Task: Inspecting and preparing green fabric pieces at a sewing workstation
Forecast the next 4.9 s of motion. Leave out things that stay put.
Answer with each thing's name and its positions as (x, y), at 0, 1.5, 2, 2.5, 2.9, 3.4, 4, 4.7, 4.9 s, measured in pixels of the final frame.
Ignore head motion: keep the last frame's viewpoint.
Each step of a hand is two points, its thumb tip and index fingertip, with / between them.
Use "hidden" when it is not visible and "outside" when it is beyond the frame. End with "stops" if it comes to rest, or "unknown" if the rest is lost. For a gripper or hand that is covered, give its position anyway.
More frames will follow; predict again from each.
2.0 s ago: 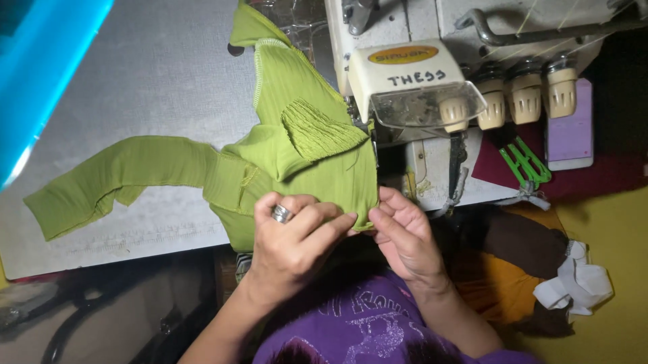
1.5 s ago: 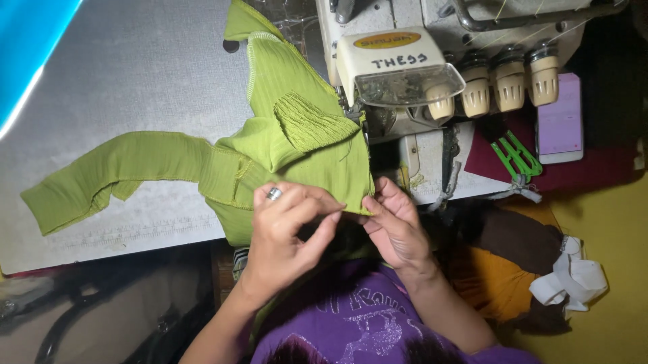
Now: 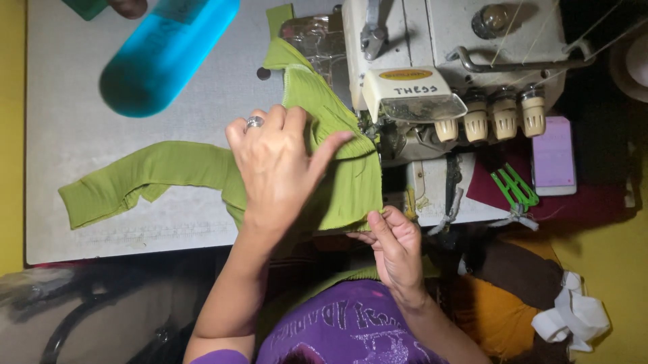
green ribbed garment with straps: (319, 162) (309, 168) (307, 149) (303, 110) (298, 128) (291, 117) (284, 102) (299, 190) (294, 176)
left hand: (347, 135)/(302, 131) (367, 244)/(357, 245) (358, 189)/(350, 191) (345, 154)/(349, 146) (357, 199)/(365, 177) (338, 190)/(358, 171) (332, 159)/(348, 125) (360, 220)/(366, 164) (356, 205)/(368, 153)
right hand: (372, 216)/(372, 226) (370, 223)/(366, 232) (366, 226)/(361, 231) (368, 183)/(363, 207) (372, 168)/(368, 197) (373, 158)/(374, 196) (356, 200)/(345, 209) (360, 257)/(358, 244) (358, 246)/(356, 225)

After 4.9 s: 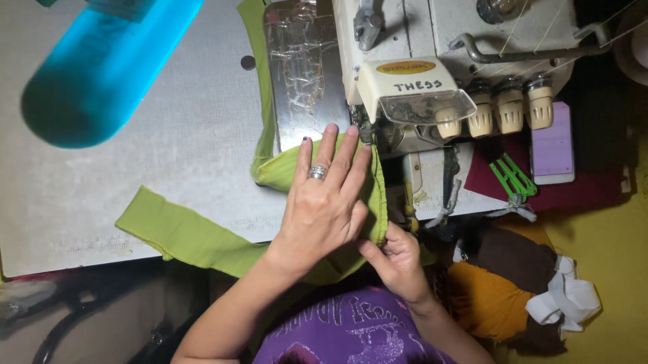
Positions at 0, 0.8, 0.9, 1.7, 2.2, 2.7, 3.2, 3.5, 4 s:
green ribbed garment with straps: (289, 172) (321, 173) (320, 171) (317, 190) (331, 189) (331, 189) (331, 189) (333, 181) (315, 192)
long green fabric strip: (324, 290) (324, 290) (332, 296) (383, 309) (303, 305) (299, 303) (315, 322) (353, 279) (383, 261)
left hand: (356, 201)/(368, 146) (254, 293)/(245, 284) (247, 302)/(245, 300) (300, 332)/(273, 327) (256, 314)/(242, 310) (254, 309)/(255, 295) (295, 295)/(310, 281) (329, 277)/(325, 250) (293, 244)/(292, 235)
right hand: (358, 243)/(355, 220) (379, 280)/(370, 270) (384, 282)/(373, 279) (315, 339)/(302, 307) (381, 282)/(384, 269) (352, 282)/(349, 273) (343, 334)/(329, 272) (377, 287)/(383, 245) (396, 253)/(405, 243)

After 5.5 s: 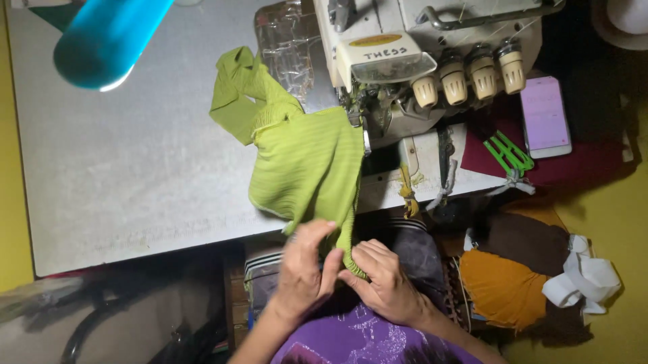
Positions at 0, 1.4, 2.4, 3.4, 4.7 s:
green ribbed garment with straps: (309, 162) (300, 174) (312, 189) (321, 187) (324, 158)
left hand: (338, 247)/(322, 220) (304, 273)/(294, 263) (296, 328)/(315, 312) (364, 308)/(355, 303) (333, 125)/(323, 98)
right hand: (336, 272)/(344, 262) (346, 230)/(351, 205) (351, 273)/(354, 263) (380, 256)/(362, 239) (350, 199)/(354, 201)

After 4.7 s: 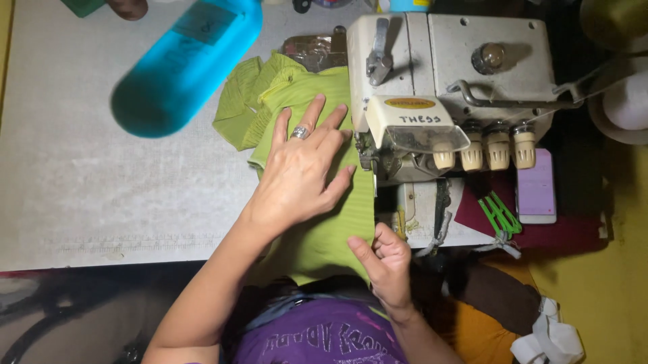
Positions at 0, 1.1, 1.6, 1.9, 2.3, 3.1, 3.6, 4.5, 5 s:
green ribbed garment with straps: (329, 192) (314, 173) (319, 184) (323, 197) (326, 189) (310, 132) (301, 119) (277, 120) (278, 167)
left hand: (350, 167)/(345, 139) (273, 195)/(270, 182) (338, 287)/(340, 287) (349, 323)/(359, 310) (361, 310)/(372, 291) (350, 203)/(349, 178) (355, 199)/(347, 183) (329, 137)/(319, 102) (331, 187)/(346, 171)
right hand: (351, 240)/(355, 242) (338, 257)/(351, 255) (370, 275)/(355, 249) (361, 302)/(356, 275) (380, 296)/(362, 272) (350, 266)/(374, 231) (364, 216)/(362, 191) (353, 217)/(349, 210) (338, 238)/(331, 230)

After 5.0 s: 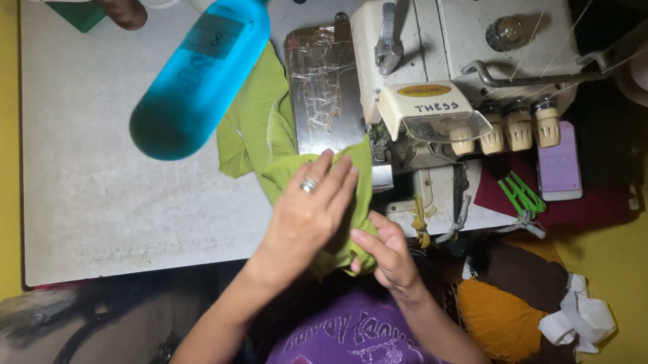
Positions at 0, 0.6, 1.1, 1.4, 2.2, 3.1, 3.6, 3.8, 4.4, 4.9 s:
green ribbed garment with straps: (289, 167) (296, 183) (289, 176) (314, 183) (327, 191) (322, 193) (309, 178) (299, 173) (308, 190) (305, 198)
left hand: (345, 184)/(358, 166) (385, 215)/(389, 169) (360, 212)/(388, 171) (425, 275)/(433, 277) (417, 264)/(422, 259) (400, 271)/(407, 268) (387, 229)/(384, 190) (358, 224)/(323, 200) (345, 241)/(345, 243) (263, 185)/(273, 182)
right hand: (354, 233)/(347, 225) (385, 232)/(383, 234) (420, 305)/(409, 273) (483, 289)/(471, 259) (416, 263)/(408, 258) (419, 256)/(404, 253) (392, 234)/(391, 236) (356, 239)/(356, 239) (353, 246)/(352, 246) (368, 238)/(369, 241)

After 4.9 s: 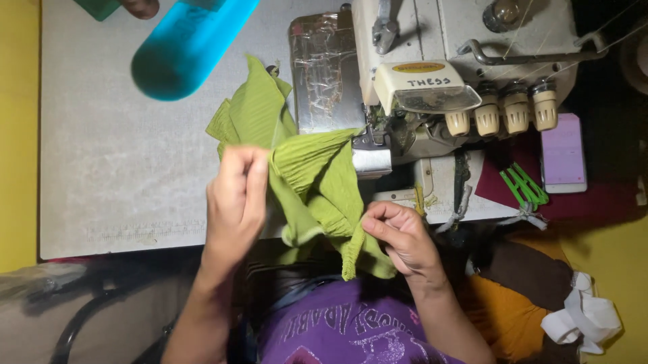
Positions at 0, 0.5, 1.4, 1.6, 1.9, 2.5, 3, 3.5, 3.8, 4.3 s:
green ribbed garment with straps: (304, 177) (301, 162) (279, 159) (268, 157) (260, 148) (262, 150) (257, 144) (257, 138) (270, 149) (287, 158)
left hand: (262, 159)/(271, 158) (269, 107)/(276, 100) (314, 244)/(323, 197) (327, 210)/(315, 201) (314, 175)/(317, 166) (309, 170)/(314, 162) (314, 166)/(318, 160) (315, 155)/(312, 163) (341, 175)/(344, 179) (375, 181)/(377, 157)
right hand: (366, 221)/(367, 225) (358, 236)/(362, 238) (339, 234)/(343, 236) (335, 189)/(330, 192) (343, 155)/(341, 158) (345, 152)/(345, 157) (343, 145)/(346, 144) (379, 178)/(346, 155) (370, 168)/(359, 154) (376, 190)/(386, 186)

